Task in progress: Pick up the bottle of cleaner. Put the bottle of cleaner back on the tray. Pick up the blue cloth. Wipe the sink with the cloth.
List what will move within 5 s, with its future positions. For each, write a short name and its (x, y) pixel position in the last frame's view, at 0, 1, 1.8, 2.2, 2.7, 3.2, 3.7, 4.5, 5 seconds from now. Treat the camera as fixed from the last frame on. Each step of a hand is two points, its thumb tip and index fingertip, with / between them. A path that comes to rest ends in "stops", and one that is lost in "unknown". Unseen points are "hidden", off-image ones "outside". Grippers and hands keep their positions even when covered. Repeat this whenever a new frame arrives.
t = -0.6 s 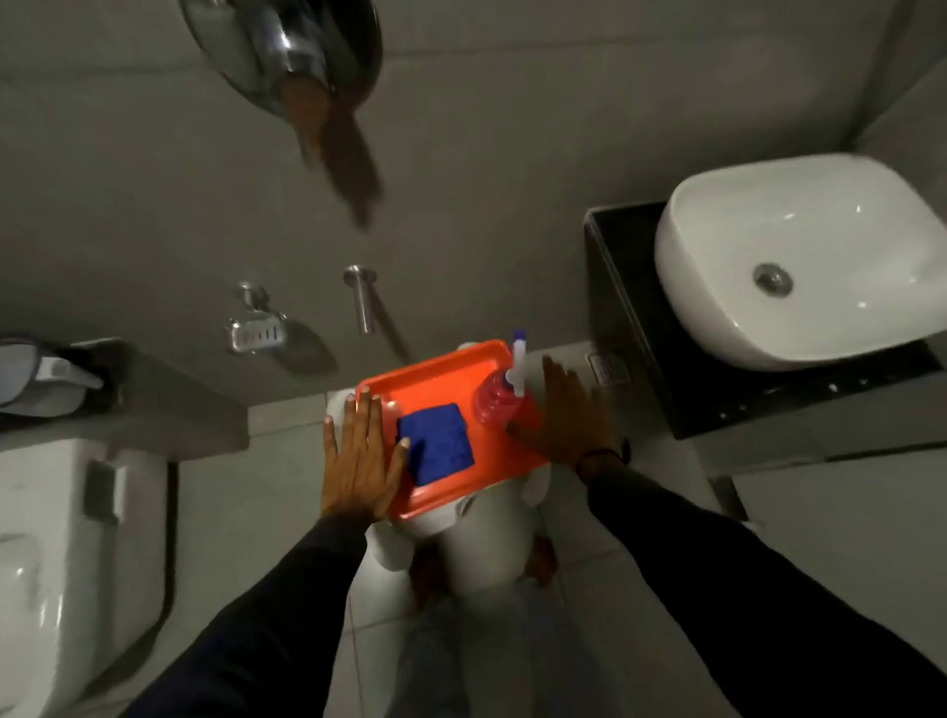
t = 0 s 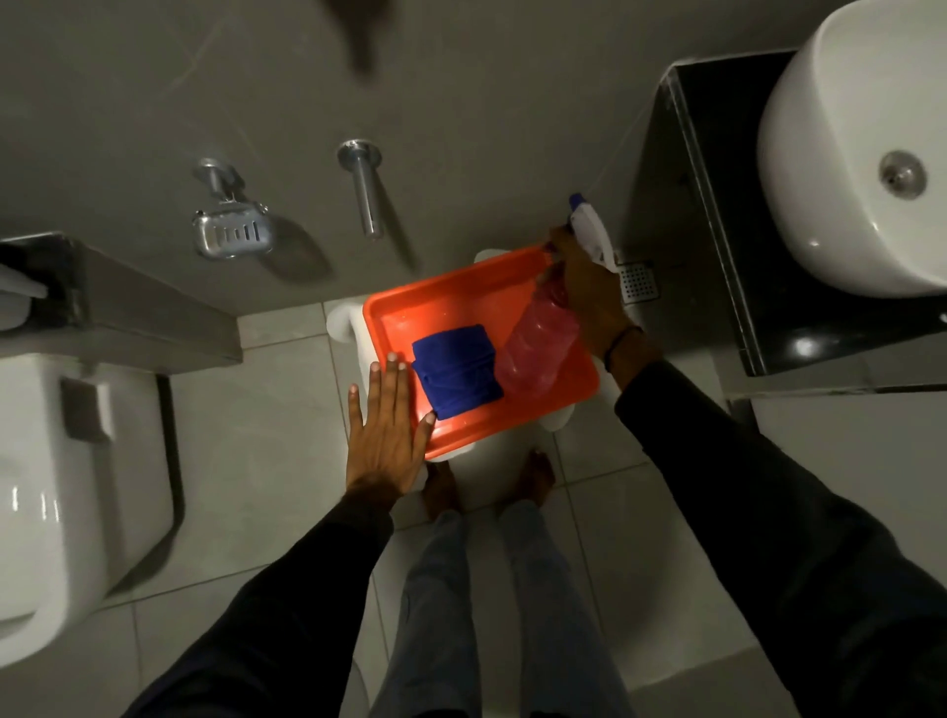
pink spray bottle of cleaner: (546, 324) (561, 439) (546, 323) stops
folded blue cloth: (457, 370) (457, 370) (457, 370) (464, 366) (474, 373) (731, 439) (825, 351) (806, 337) outside
left hand: (428, 413)/(397, 365) (430, 412)/(398, 367) (441, 407)/(405, 362) (442, 362)/(434, 337) (457, 387)/(449, 370) (705, 441)/(708, 422) (812, 342)/(794, 322) (931, 165)/(878, 118) (911, 173)/(856, 125)
right hand: (549, 236)/(541, 262) (510, 361)/(511, 336) (540, 364)/(595, 356) (469, 376)/(496, 378) (487, 372)/(497, 388) (761, 417)/(759, 451) (854, 355)/(867, 374) (815, 389)/(812, 337) outside

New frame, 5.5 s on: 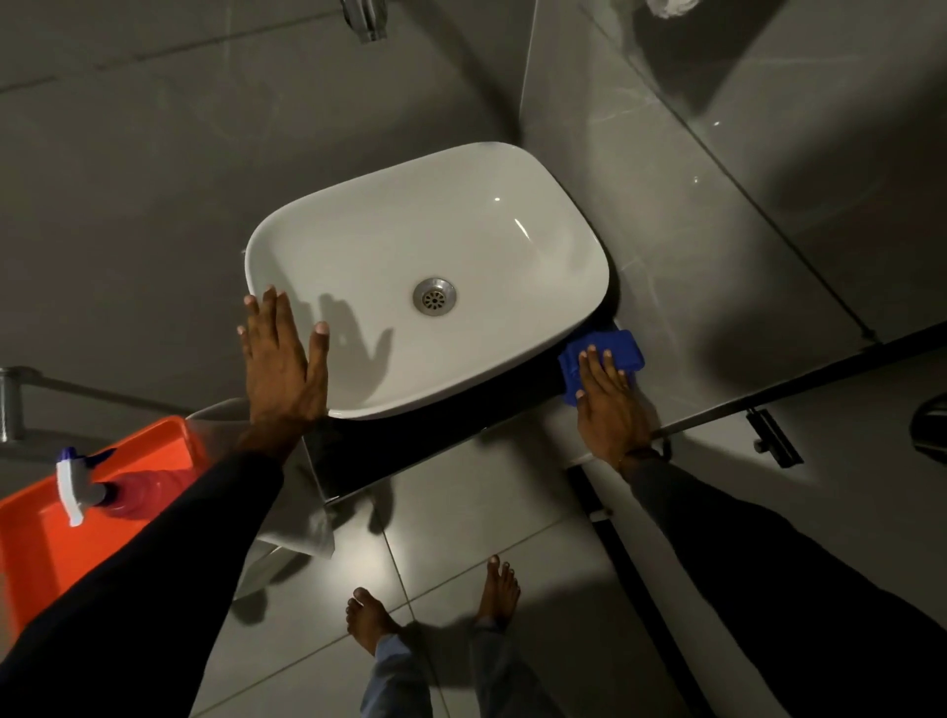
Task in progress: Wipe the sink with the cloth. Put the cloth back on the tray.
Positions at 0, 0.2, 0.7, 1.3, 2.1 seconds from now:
folded blue cloth: (599, 366) (520, 405) (342, 475) (325, 497) (76, 577)
left hand: (317, 327)/(280, 298) (316, 327)/(278, 297) (267, 470)/(288, 483) (297, 511)/(294, 526) (45, 584)/(46, 593)
right hand: (579, 399)/(582, 359) (506, 447)/(501, 399) (339, 521)/(321, 466) (332, 494)/(353, 505) (90, 569)/(112, 573)

